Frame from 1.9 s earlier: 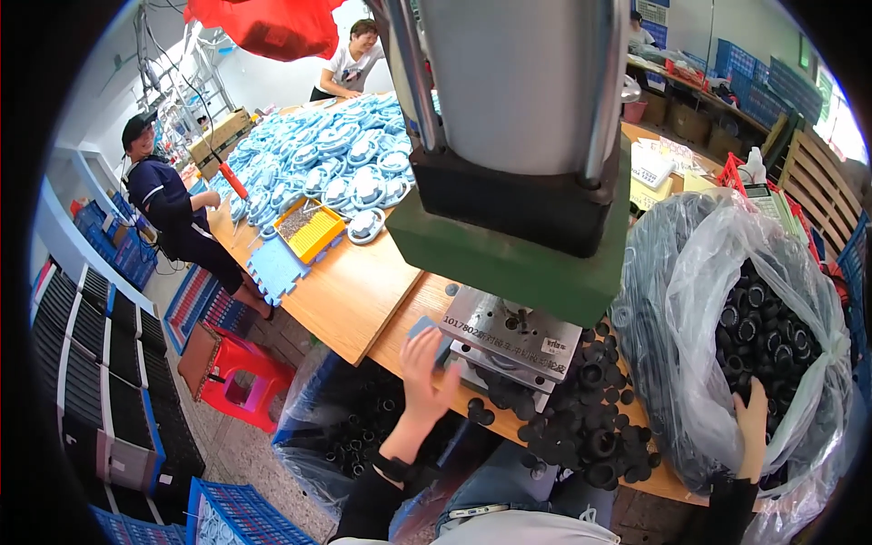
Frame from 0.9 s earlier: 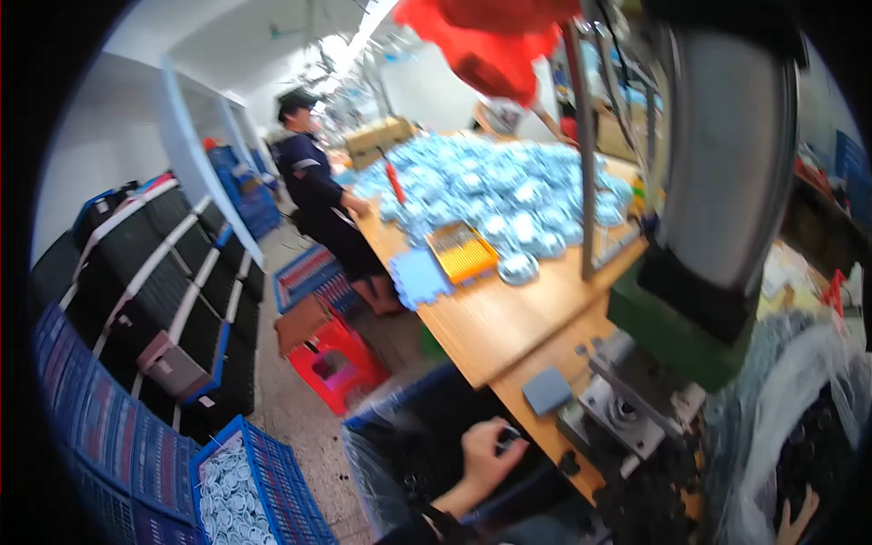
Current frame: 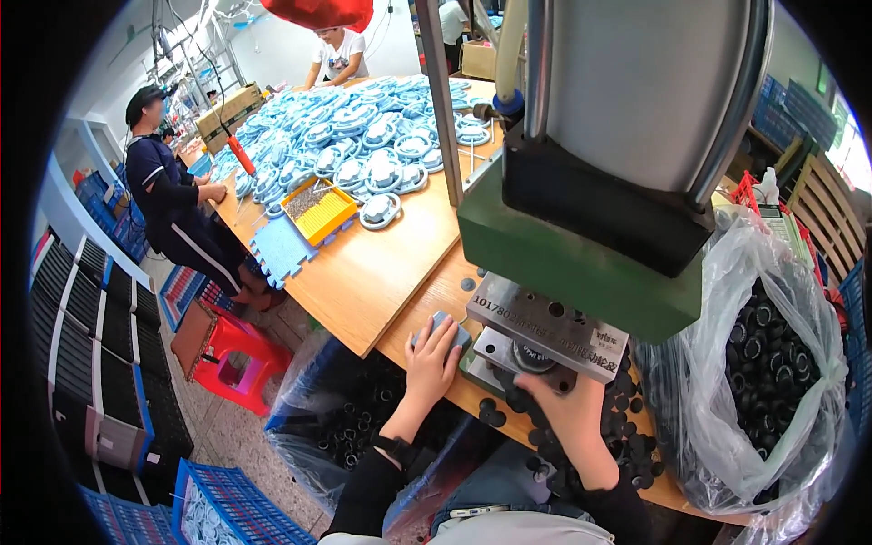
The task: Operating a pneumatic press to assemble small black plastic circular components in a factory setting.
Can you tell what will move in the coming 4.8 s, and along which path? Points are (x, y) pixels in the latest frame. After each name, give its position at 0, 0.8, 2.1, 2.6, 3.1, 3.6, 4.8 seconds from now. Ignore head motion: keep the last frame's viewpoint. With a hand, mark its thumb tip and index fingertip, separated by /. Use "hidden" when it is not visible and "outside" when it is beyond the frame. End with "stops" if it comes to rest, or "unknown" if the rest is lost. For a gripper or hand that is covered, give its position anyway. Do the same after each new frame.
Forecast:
black plastic wheel ring: hidden hidden (524, 365) (505, 369) (506, 351) (455, 380) hidden
black plastic wheel ring: hidden hidden hidden hidden hidden (706, 397) (540, 357)
left hand: (457, 349)/(453, 326) (550, 349)/(534, 326) (437, 359)/(431, 339) (444, 346)/(441, 325) (543, 349)/(530, 323) (480, 385)/(456, 366) (463, 350)/(445, 316)
right hand: (529, 380)/(560, 347) (732, 401)/(747, 392) (519, 369)/(540, 346) (746, 387)/(755, 375) (733, 419)/(745, 408) (699, 410)/(711, 387) (534, 368)/(562, 339)

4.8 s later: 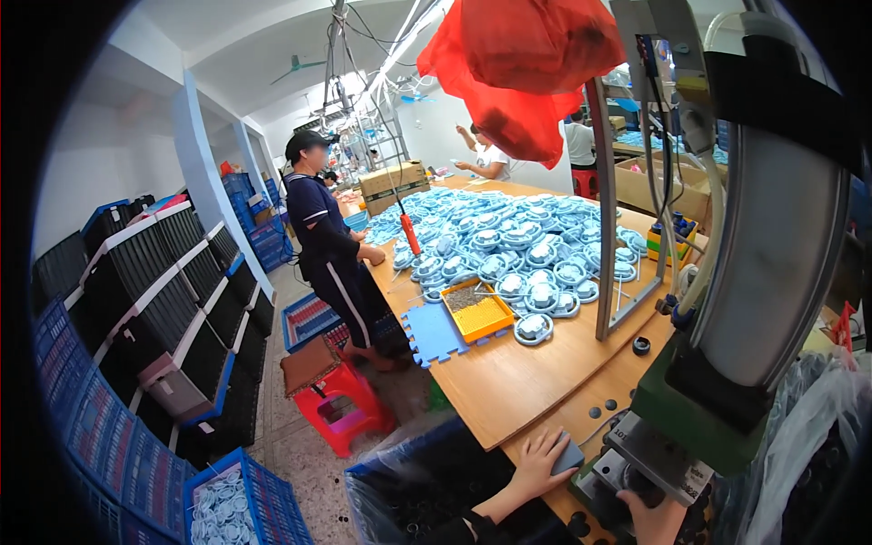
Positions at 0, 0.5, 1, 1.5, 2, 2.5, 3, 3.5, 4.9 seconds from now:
black plastic wheel ring: (640, 484) (630, 480) (618, 475) (578, 469) hidden hidden hidden hidden hidden
black plastic wheel ring: hidden hidden hidden (740, 532) (659, 486) (647, 492) (647, 492) (633, 491) hidden
left hand: (574, 467)/(569, 434) (563, 461)/(554, 432) (636, 483)/(629, 453) (586, 482)/(570, 458) (493, 494)/(473, 473) (571, 462)/(577, 444) (626, 494)/(625, 463) (654, 485)/(646, 458) (534, 485)/(530, 488)

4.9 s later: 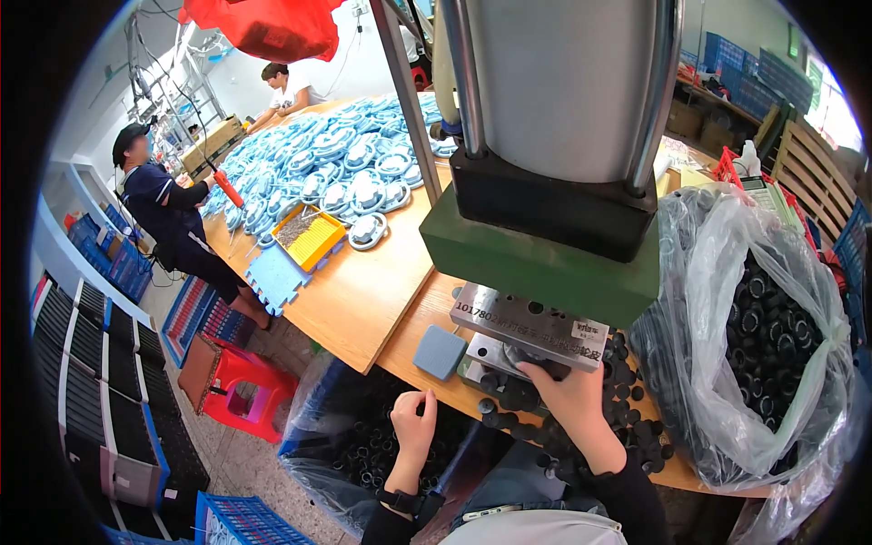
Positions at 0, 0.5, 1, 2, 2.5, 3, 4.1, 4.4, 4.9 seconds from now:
black plastic wheel ring: (527, 358) (521, 362) (521, 362) (528, 359) (396, 445) hidden hidden hidden hidden
black plastic wheel ring: hidden hidden hidden (717, 380) (540, 366) (534, 359) (498, 356) (466, 386) hidden
black plastic wheel ring: hidden hidden hidden hidden hidden hidden (739, 353) (677, 398) (544, 372)
left hand: (431, 394)/(428, 398) (453, 362)/(453, 343) (472, 364)/(464, 350) (544, 354)/(530, 332) (406, 437)/(397, 430) (448, 365)/(452, 343) (513, 348)/(494, 322) (478, 387)/(452, 368) (382, 437)/(359, 434)
right hand: (521, 366)/(544, 335) (551, 415)/(598, 351) (762, 372)/(768, 362) (729, 390)/(725, 363) (524, 370)/(540, 340) (612, 419)/(652, 369) (750, 357)/(752, 336) (708, 403)/(693, 362) (539, 379)/(563, 351)

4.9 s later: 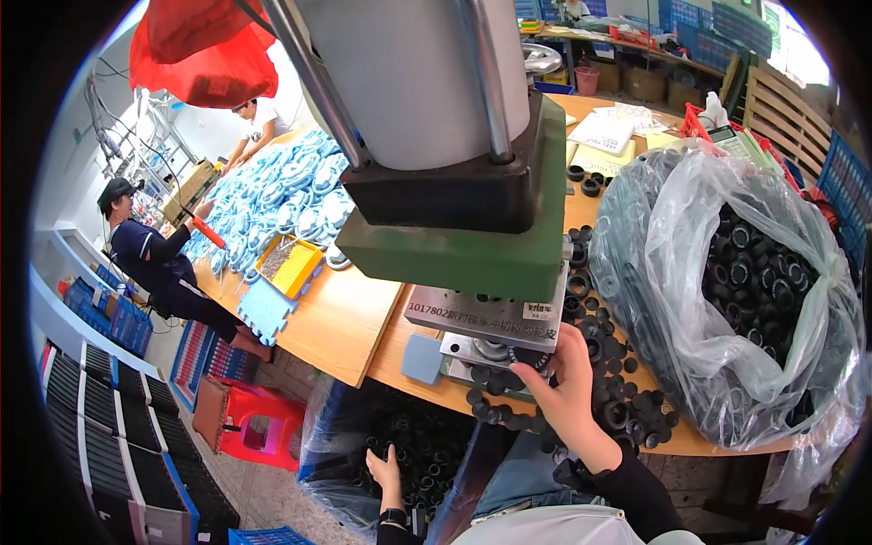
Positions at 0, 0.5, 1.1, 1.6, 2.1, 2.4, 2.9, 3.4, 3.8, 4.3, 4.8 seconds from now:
black plastic wheel ring: (531, 358) (506, 344) (494, 346) (496, 341) (494, 340) (497, 337) (446, 405) hidden hidden hidden hidden
black plastic wheel ring: hidden hidden hidden hidden hidden (688, 355) (551, 342) (511, 336) (501, 344) (501, 344) (492, 343)
left hand: (391, 445)/(369, 446) (407, 389)/(398, 376) (428, 361)/(431, 347) (520, 342)/(505, 327) (515, 336)/(497, 315) (519, 339)/(500, 318) (462, 409)/(420, 390) (426, 384)/(417, 364) (442, 367)/(442, 345) (479, 359)/(456, 327) (512, 345)/(476, 322)
right hand: (518, 366)/(538, 335) (491, 363)/(510, 334) (742, 345)/(746, 333) (733, 329)/(746, 309) (758, 316)/(768, 307) (693, 377)/(696, 332) (542, 371)/(559, 331) (499, 361)/(517, 323) (670, 388)/(691, 352) (697, 390)/(707, 365) (702, 396)/(712, 375)

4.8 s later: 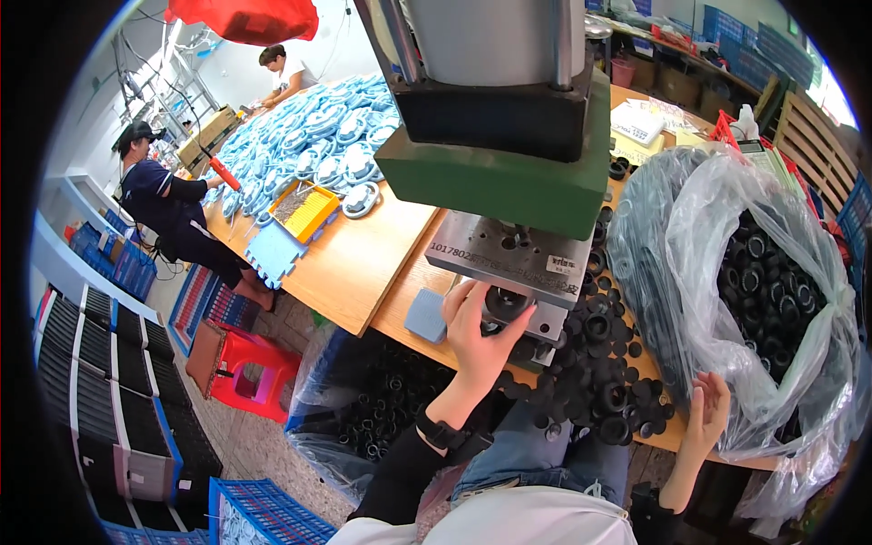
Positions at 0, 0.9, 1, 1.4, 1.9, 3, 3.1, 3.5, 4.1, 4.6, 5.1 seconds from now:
black plastic wheel ring: (504, 304) (389, 399) (398, 389) hidden hidden hidden hidden hidden hidden hidden hidden
black plastic wheel ring: hidden hidden hidden hidden (540, 315) (504, 301) (504, 301) (503, 306) (501, 314) (377, 394) hidden
black plastic wheel ring: hidden hidden hidden hidden hidden hidden hidden hidden (745, 251) (553, 318) (514, 305)
left hand: (525, 307)/(492, 278) (400, 395)/(384, 385) (408, 385)/(397, 376) (451, 323)/(443, 296) (456, 309)/(442, 284) (453, 315)/(443, 291) (449, 314)/(440, 292) (438, 319)/(433, 299) (496, 306)/(471, 280) (387, 387)/(354, 376) (445, 322)/(442, 300)
right hand: (701, 392)/(714, 373) (765, 362)/(772, 354) (766, 368)/(773, 358) (770, 371)/(784, 348) (554, 345)/(568, 303) (523, 370)/(571, 312) (569, 392)/(626, 336) (740, 321)/(741, 316) (729, 254)/(748, 238) (546, 341)/(568, 296) (516, 344)/(543, 299)

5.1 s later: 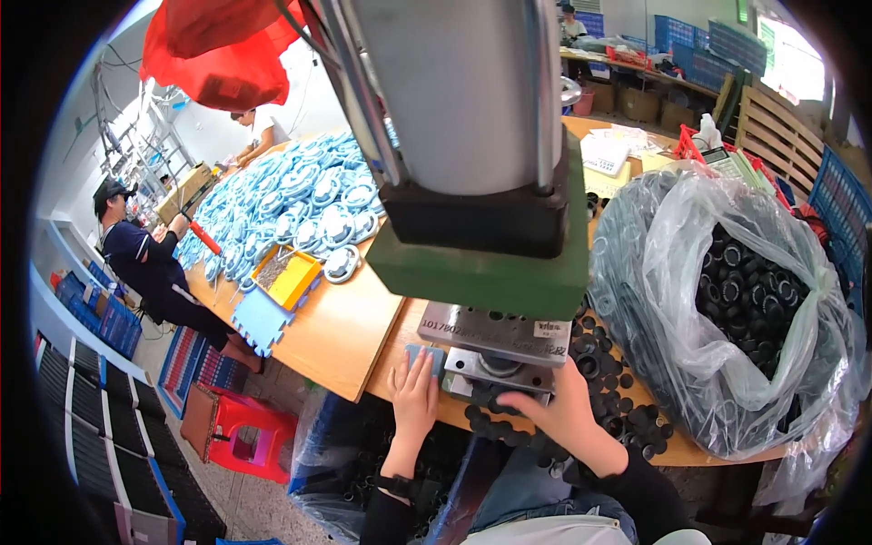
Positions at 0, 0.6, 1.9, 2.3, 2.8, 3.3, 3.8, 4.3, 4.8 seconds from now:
black plastic wheel ring: hidden (689, 283) (509, 367) (479, 356) (474, 357) (465, 360) (458, 362) hidden hidden
left hand: (433, 382)/(427, 361) (440, 383)/(418, 357) (399, 447)/(372, 435) (415, 362)/(412, 340) (436, 396)/(415, 371) (490, 346)/(465, 329) (479, 367)/(445, 346) (391, 466)/(359, 456) (561, 461)/(566, 427)
right hand: (507, 400)/(528, 354) (696, 291)/(705, 287) (497, 377)/(506, 344) (604, 413)/(642, 350) (729, 440)/(742, 418) (580, 487)/(585, 458) (580, 494)/(577, 471) (614, 388)/(629, 349) (601, 407)/(613, 378)

